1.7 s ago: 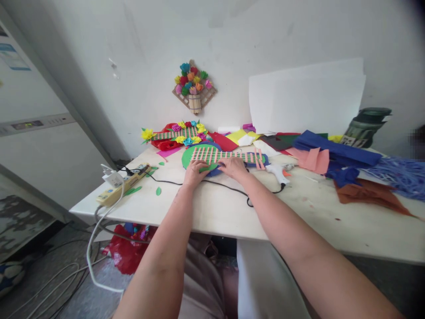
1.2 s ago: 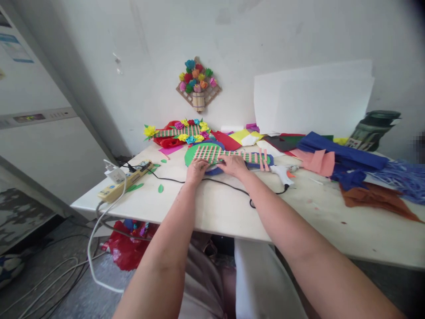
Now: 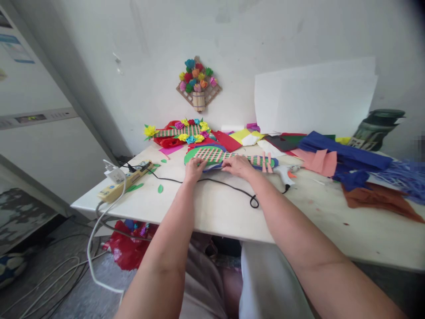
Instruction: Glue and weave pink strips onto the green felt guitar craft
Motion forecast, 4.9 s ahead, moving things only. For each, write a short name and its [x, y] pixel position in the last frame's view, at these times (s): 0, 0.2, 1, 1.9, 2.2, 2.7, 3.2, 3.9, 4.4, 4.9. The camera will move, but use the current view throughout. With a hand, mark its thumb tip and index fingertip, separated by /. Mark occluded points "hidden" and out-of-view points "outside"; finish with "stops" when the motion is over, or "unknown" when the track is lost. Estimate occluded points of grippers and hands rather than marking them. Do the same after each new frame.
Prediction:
left hand: [206, 161]/[205, 165] [206, 161]/[205, 165] [206, 161]/[205, 165] [209, 165]/[209, 167] [212, 169]/[211, 166] [214, 170]/[213, 167] stops

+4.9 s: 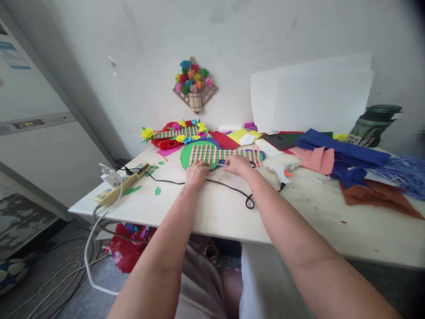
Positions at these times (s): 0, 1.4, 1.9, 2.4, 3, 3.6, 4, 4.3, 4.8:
black-handled scissors: [226, 165] hidden [238, 165] [238, 164] hidden hidden hidden hidden [221, 165]
right hand: [226, 168]/[225, 166] [218, 170]/[213, 167] [218, 168]/[215, 165] [219, 166]/[215, 164] [216, 164]/[215, 159] [215, 165]/[214, 160] [215, 165]/[213, 161] [215, 167]/[214, 157] [220, 167]/[220, 165]

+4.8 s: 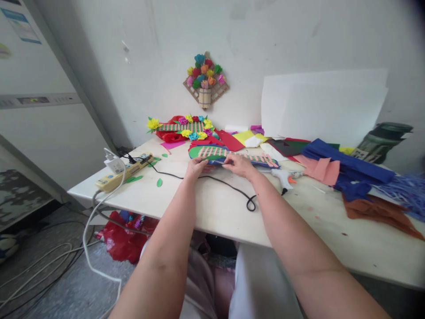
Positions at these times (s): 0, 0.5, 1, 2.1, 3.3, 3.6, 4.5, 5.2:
black-handled scissors: [226, 164] hidden hidden hidden [240, 164] [240, 165] hidden [239, 167]

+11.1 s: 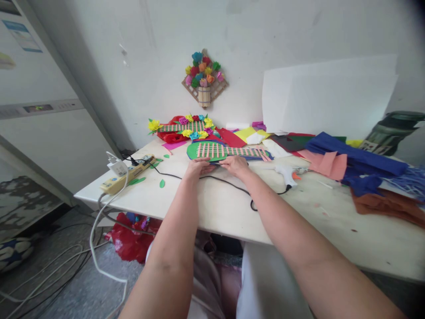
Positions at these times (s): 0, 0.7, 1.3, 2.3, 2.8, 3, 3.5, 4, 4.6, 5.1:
white hot glue gun: [286, 173] [286, 173] [286, 173] [286, 173] [286, 173] [286, 173] [286, 173] [288, 176] [288, 162] [270, 158]
black-handled scissors: hidden hidden hidden [232, 163] [233, 170] [235, 168] [245, 169] stops
left hand: [210, 164]/[211, 158] [208, 163]/[210, 159] [208, 164]/[211, 159] [207, 161]/[211, 158] stops
right hand: [222, 165]/[219, 163] [227, 162]/[225, 160] [224, 164]/[221, 162] [227, 163]/[224, 161] [235, 171]/[229, 170] [236, 171]/[229, 168] [272, 165]/[279, 161] [274, 176]/[286, 171] [288, 167]/[286, 163] unknown

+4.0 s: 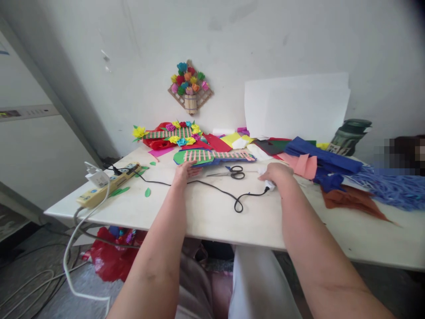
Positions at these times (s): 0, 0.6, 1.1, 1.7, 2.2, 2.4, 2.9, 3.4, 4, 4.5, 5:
white hot glue gun: [268, 178] [266, 165] [250, 162] [221, 157] [219, 165] [217, 165] [215, 165] [215, 165] [214, 165] [217, 164] [220, 163]
right hand: [257, 178]/[268, 173] [268, 170]/[267, 167] unknown

